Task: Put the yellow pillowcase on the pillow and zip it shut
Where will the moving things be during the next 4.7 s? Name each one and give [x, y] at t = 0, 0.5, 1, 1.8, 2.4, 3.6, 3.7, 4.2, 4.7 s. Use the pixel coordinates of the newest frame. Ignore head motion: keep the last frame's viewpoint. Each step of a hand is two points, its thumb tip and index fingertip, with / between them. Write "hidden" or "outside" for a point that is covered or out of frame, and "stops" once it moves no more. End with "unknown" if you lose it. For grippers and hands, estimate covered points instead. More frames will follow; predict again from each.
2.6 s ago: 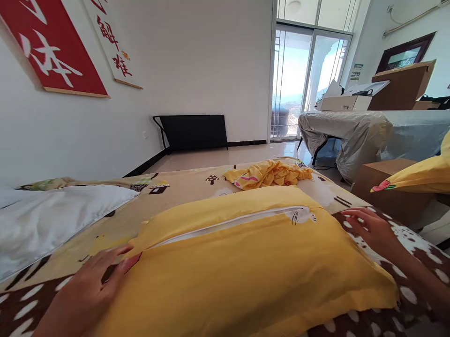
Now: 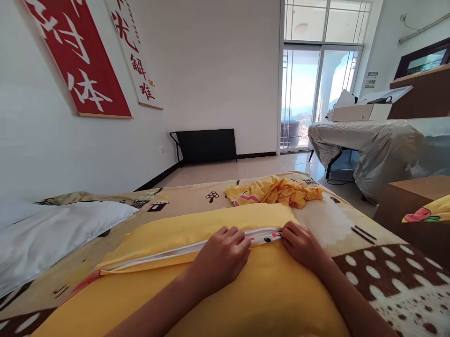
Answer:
pillow in yellow rabbit-print pillowcase: [197, 271] [202, 268] [204, 272] [211, 273] [213, 275] [201, 305] [199, 308] [199, 305] [198, 302]
left hand: [248, 248]/[244, 253] [279, 233]/[279, 237] [281, 230]/[278, 232] [280, 232]/[280, 238] [253, 238]/[252, 242] [178, 255]/[177, 261] [161, 260]/[160, 268] [129, 269]/[128, 279] [105, 283]/[99, 290]
right hand: [285, 234]/[287, 239] [285, 236]/[289, 242] [286, 238]/[292, 244] [286, 236]/[288, 240] [280, 239]/[284, 239] [209, 256]/[206, 238] [210, 258]/[207, 241] [157, 281]/[152, 271] [158, 292]/[154, 278]

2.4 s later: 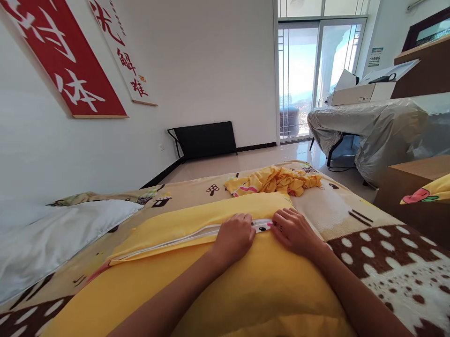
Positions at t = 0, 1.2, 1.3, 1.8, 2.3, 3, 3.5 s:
pillow in yellow rabbit-print pillowcase: [210, 262] [201, 289] [199, 291] [199, 289] [199, 286] [199, 290] [193, 293]
left hand: [247, 227]/[248, 230] [175, 246]/[176, 251] [160, 250]/[160, 258] [131, 261]/[132, 269] [111, 274]/[107, 280] [99, 277]/[126, 257] [101, 266]/[100, 272]
right hand: [274, 226]/[278, 226] [205, 245]/[203, 229] [207, 246]/[204, 231] [158, 269]/[154, 261] [160, 279]/[156, 267] [187, 262]/[189, 260] [263, 224]/[272, 227]

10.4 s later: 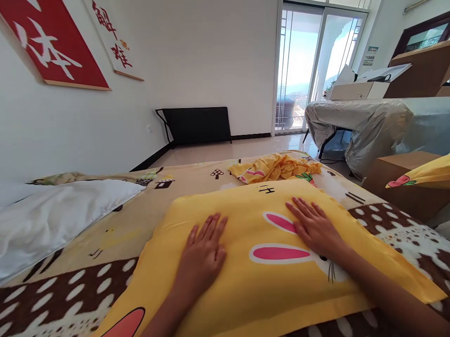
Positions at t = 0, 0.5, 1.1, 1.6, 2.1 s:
pillow in yellow rabbit-print pillowcase: [253, 248] [260, 249] [248, 247] [253, 247] [247, 241]
left hand: [219, 246]/[228, 219] [154, 293]/[162, 255] [163, 303]/[171, 264] unknown
right hand: [296, 224]/[286, 206] [358, 242]/[348, 220] [332, 257]/[324, 230] [382, 275]/[375, 249] [263, 201]/[259, 190]

